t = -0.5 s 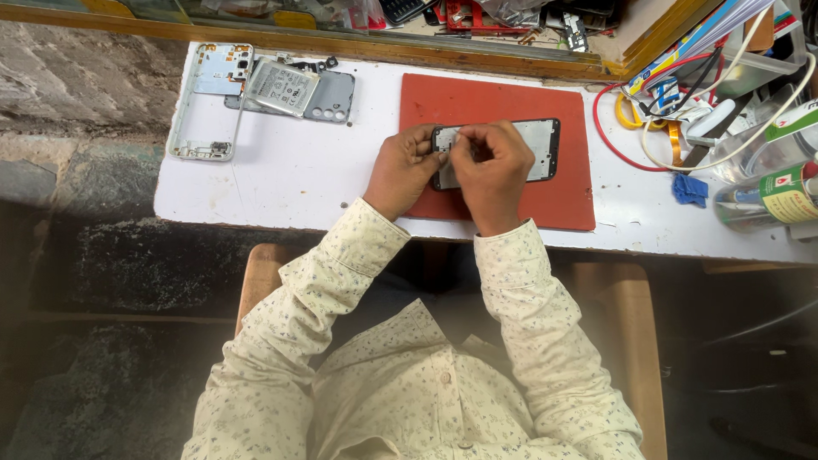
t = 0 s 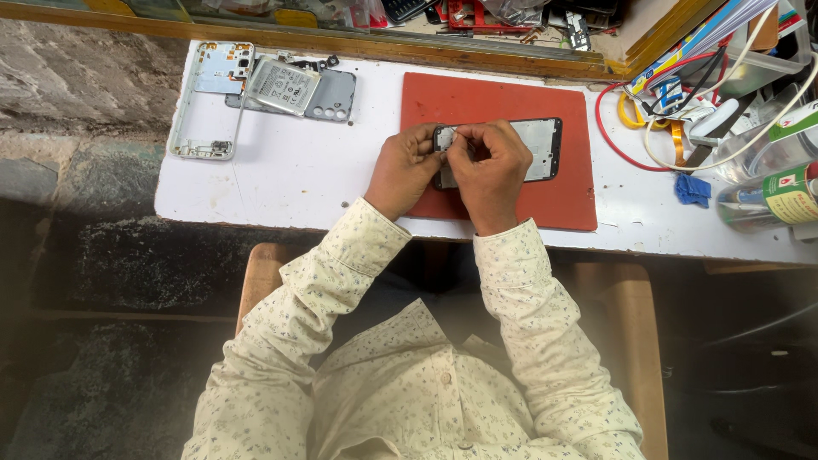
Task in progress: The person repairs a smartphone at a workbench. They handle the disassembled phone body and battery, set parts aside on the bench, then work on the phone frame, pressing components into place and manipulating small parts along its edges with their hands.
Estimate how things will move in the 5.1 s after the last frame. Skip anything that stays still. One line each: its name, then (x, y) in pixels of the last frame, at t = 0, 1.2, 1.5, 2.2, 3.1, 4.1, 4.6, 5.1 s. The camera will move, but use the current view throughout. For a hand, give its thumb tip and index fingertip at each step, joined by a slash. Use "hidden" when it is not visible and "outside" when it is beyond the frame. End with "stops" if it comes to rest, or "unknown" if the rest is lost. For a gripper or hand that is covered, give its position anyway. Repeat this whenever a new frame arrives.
small thin metal tool: (454, 135) (530, 124) (558, 123) (553, 124) hidden (441, 135) stops
right hand: (459, 134)/(461, 136) (533, 128)/(537, 129) (564, 125)/(569, 124) (554, 127)/(556, 126) (438, 139)/(441, 135) (448, 131)/(450, 127) (452, 143)/(453, 136) (451, 139)/(454, 139)

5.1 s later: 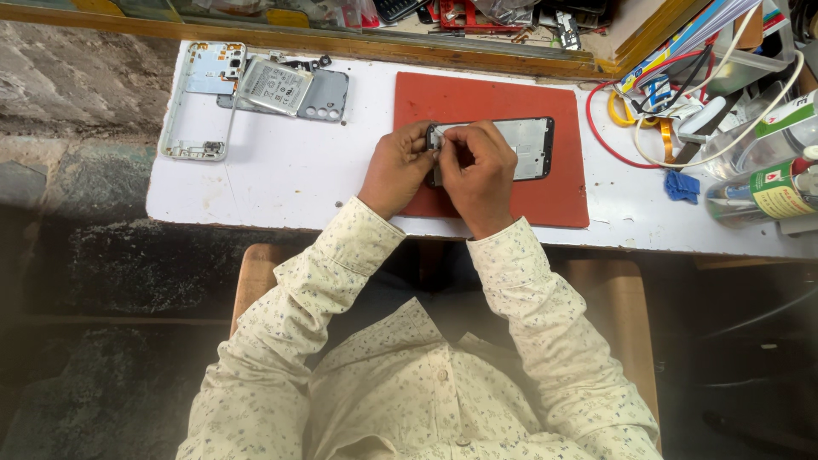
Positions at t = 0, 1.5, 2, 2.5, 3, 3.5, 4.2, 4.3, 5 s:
small thin metal tool: (438, 135) (492, 118) (446, 133) (445, 133) (445, 132) (443, 132) (488, 129) (508, 127) (551, 126)
right hand: (445, 138)/(448, 138) (495, 120)/(496, 126) (451, 138)/(455, 140) (450, 136)/(454, 139) (449, 136)/(453, 139) (448, 135)/(452, 139) (496, 132)/(497, 136) (516, 131)/(518, 134) (551, 131)/(552, 134)

